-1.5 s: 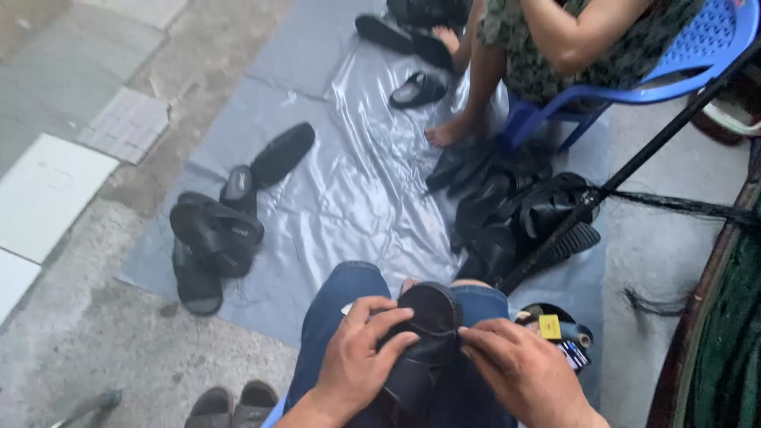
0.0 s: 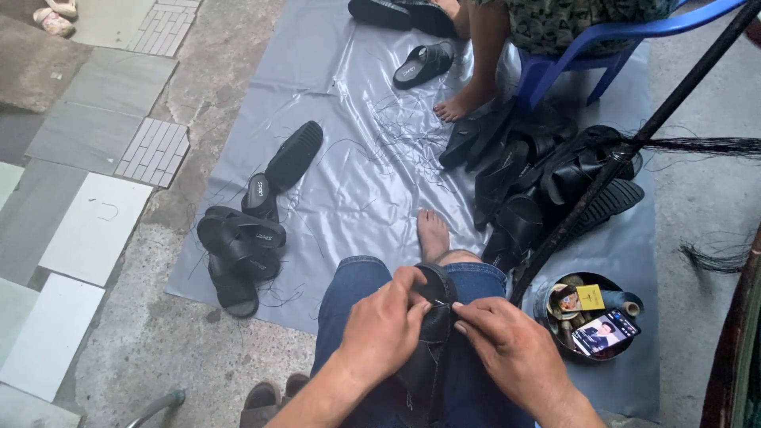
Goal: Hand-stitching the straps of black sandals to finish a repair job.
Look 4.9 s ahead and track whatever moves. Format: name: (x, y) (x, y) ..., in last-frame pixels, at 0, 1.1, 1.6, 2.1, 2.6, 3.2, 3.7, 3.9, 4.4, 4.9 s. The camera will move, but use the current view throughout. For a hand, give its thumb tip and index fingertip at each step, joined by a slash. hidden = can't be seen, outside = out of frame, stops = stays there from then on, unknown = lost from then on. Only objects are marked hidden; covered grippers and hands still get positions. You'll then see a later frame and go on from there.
black slide sandal: (426, 345) (436, 365) (439, 359) (427, 358) (421, 346) (416, 349) (413, 340) (413, 340) (416, 352) (422, 351)
wooden-handled stitching awl: (466, 314) (510, 348) (470, 327) (708, 304) (474, 310) (486, 318) (495, 309) (484, 309) (457, 310) (455, 307)
left hand: (425, 305)/(420, 285) (455, 327)/(459, 323) (446, 342)/(447, 334) (412, 335)/(419, 330) (388, 329)/(398, 345) (418, 335)/(420, 294) (369, 289)/(385, 295) (307, 269)/(302, 270) (428, 327)/(421, 308) (435, 328)/(422, 311)
right hand: (460, 329)/(454, 307) (473, 361)/(486, 282) (456, 329)/(460, 312) (743, 260)/(749, 246) (453, 304)/(454, 300) (450, 317)/(447, 314) (466, 317)/(456, 289) (506, 314)/(481, 287) (473, 320)/(444, 306) (471, 321)/(445, 306)

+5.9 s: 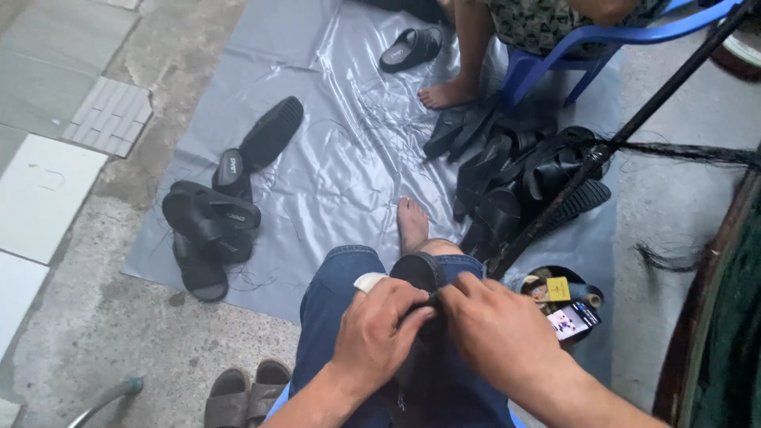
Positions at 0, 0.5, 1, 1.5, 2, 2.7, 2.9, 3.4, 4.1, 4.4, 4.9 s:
black slide sandal: (419, 339) (413, 331) (419, 337) (419, 342) (423, 347) (417, 354) (413, 355) (415, 366) (421, 351) (414, 350) (416, 340)
wooden-handled stitching awl: (448, 297) (446, 297) (444, 298) (447, 299) hidden hidden hidden hidden (459, 306) (622, 304) (480, 303)
left hand: (429, 310)/(424, 301) (402, 300)/(400, 303) (415, 292)/(417, 287) (409, 290)/(423, 270) (419, 306)/(458, 291) (444, 332)/(447, 289) (441, 331)/(443, 285) (449, 337)/(452, 291) (437, 328)/(435, 324) (419, 321)/(419, 318) (400, 307)/(391, 314)
right hand: (454, 317)/(457, 314) (445, 315)/(442, 294) (446, 321)/(442, 290) (445, 322)/(441, 291) (478, 339)/(453, 299) (453, 338)/(441, 302) (510, 341)/(484, 300) (496, 343)/(468, 297) (446, 313)/(465, 313) (650, 241)/(650, 256) (456, 300)/(453, 294)

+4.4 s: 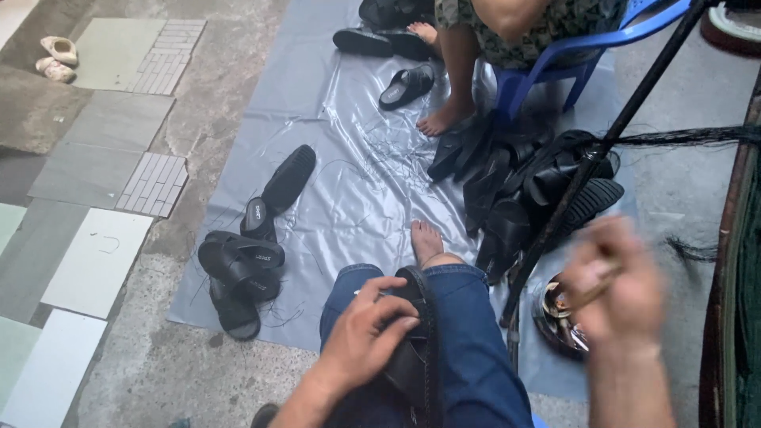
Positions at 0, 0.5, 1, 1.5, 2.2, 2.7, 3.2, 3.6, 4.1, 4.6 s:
black slide sandal: (411, 350) (413, 340) (407, 341) (404, 346) (416, 378) (414, 357) (410, 353) (410, 353) (418, 350) (430, 345)
wooden-handled stitching awl: (594, 283) (468, 300) (472, 310) (460, 331) (472, 388) (466, 374) (482, 370) (512, 378) (493, 332) (471, 312)
left hand: (412, 321)/(413, 319) (394, 311)/(389, 320) (409, 316)/(407, 288) (402, 328)/(409, 296) (418, 377)/(410, 326) (429, 357)/(416, 319) (354, 325)/(362, 339) (303, 347)/(301, 322) (427, 341)/(420, 289) (445, 332)/(443, 281)
right hand: (608, 220)/(610, 234) (445, 299)/(443, 295) (444, 304)/(439, 304) (430, 331)/(433, 312) (453, 384)/(455, 353) (450, 369)/(452, 335) (453, 364)/(447, 359) (486, 381)/(482, 377) (500, 352)/(478, 323) (483, 326)/(459, 307)

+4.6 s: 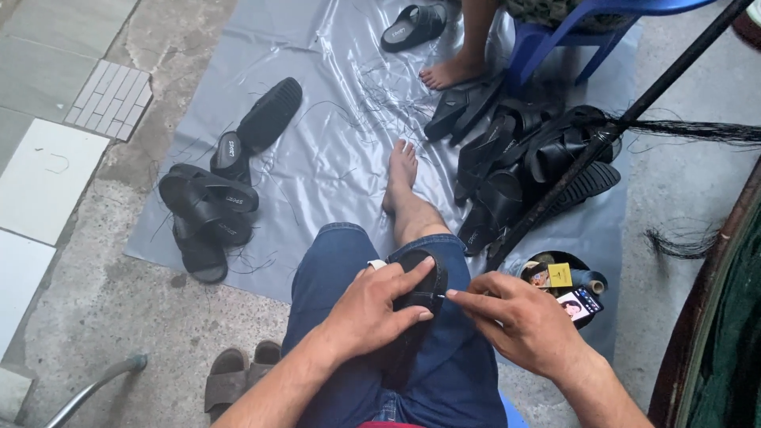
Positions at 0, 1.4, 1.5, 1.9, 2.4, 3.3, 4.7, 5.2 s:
black slide sandal: (407, 321) (430, 306) (428, 304) (428, 303) (428, 302) (400, 319) stops
wooden-handled stitching awl: (459, 298) (472, 305) (471, 303) (468, 301) (465, 297) (448, 299) (443, 294) (463, 320)
left hand: (427, 315)/(433, 260) (449, 315)/(451, 266) (448, 314)/(451, 265) (445, 313)/(448, 266) (447, 309)/(447, 262) (383, 313)/(386, 311) (409, 291)/(397, 283) (398, 297)/(386, 296)
right hand: (470, 314)/(448, 292) (475, 313)/(468, 295) (475, 312)/(467, 294) (473, 308)/(463, 292) (460, 300)/(458, 290) (453, 319)/(441, 294) (444, 313)/(438, 288) (484, 317)/(475, 289)

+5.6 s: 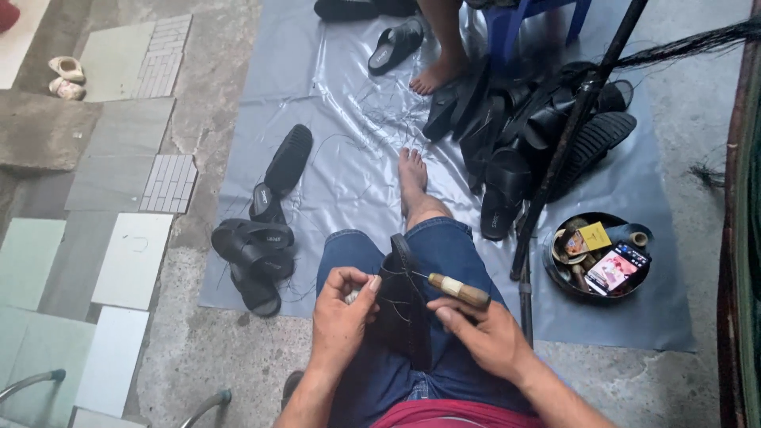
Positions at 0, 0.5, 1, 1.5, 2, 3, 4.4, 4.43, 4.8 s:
black slide sandal: (404, 304) (404, 304) (404, 304) (401, 298) (394, 301) (382, 300) stops
wooden-handled stitching awl: (454, 288) (454, 288) (420, 269) (419, 270) (416, 272) (458, 285) (450, 270) (450, 268) (441, 262)
left hand: (375, 280)/(367, 284) (376, 282)/(368, 285) (384, 269)/(375, 267) (383, 281)/(389, 272) (376, 265)/(382, 247) (387, 293)/(374, 276) (363, 306)/(374, 301) (363, 307)/(374, 305) (357, 319)/(368, 295)
right hand: (440, 313)/(428, 308) (441, 327)/(429, 314) (421, 292)/(417, 261) (424, 291)/(413, 267) (422, 294)/(410, 266) (428, 289)/(426, 274) (428, 276)/(426, 266) (427, 274)/(425, 265) (420, 265)/(418, 256)

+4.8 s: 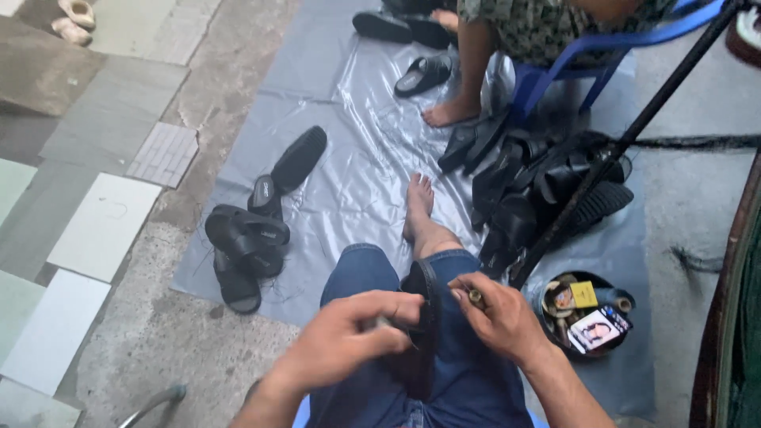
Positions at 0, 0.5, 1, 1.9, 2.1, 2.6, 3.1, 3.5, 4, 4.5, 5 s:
black slide sandal: (416, 327) (414, 323) (454, 321) (435, 270) (425, 290) (431, 311) (420, 316) (403, 303) (422, 304) (466, 373) (456, 371)
wooden-handled stitching awl: (474, 296) (473, 301) (461, 271) (472, 367) (470, 405) outside outside (450, 426) (448, 412) hidden hidden
left hand: (404, 341)/(417, 319) (412, 307)/(430, 292) (462, 343)/(455, 328) (277, 421)/(281, 398) outside/(332, 398) (390, 418)/(383, 379) (369, 410)/(370, 377) (367, 387)/(371, 374) (384, 396)/(377, 332) outside/(414, 383) outside/(404, 374)
right hand: (456, 296)/(453, 286) (453, 299)/(447, 296) (440, 290)/(448, 269) (425, 358)/(436, 354) (416, 402)/(423, 376) outside/(431, 392) outside/(422, 407) (403, 424)/(414, 423) (409, 406)/(415, 397) outside/(473, 411) outside

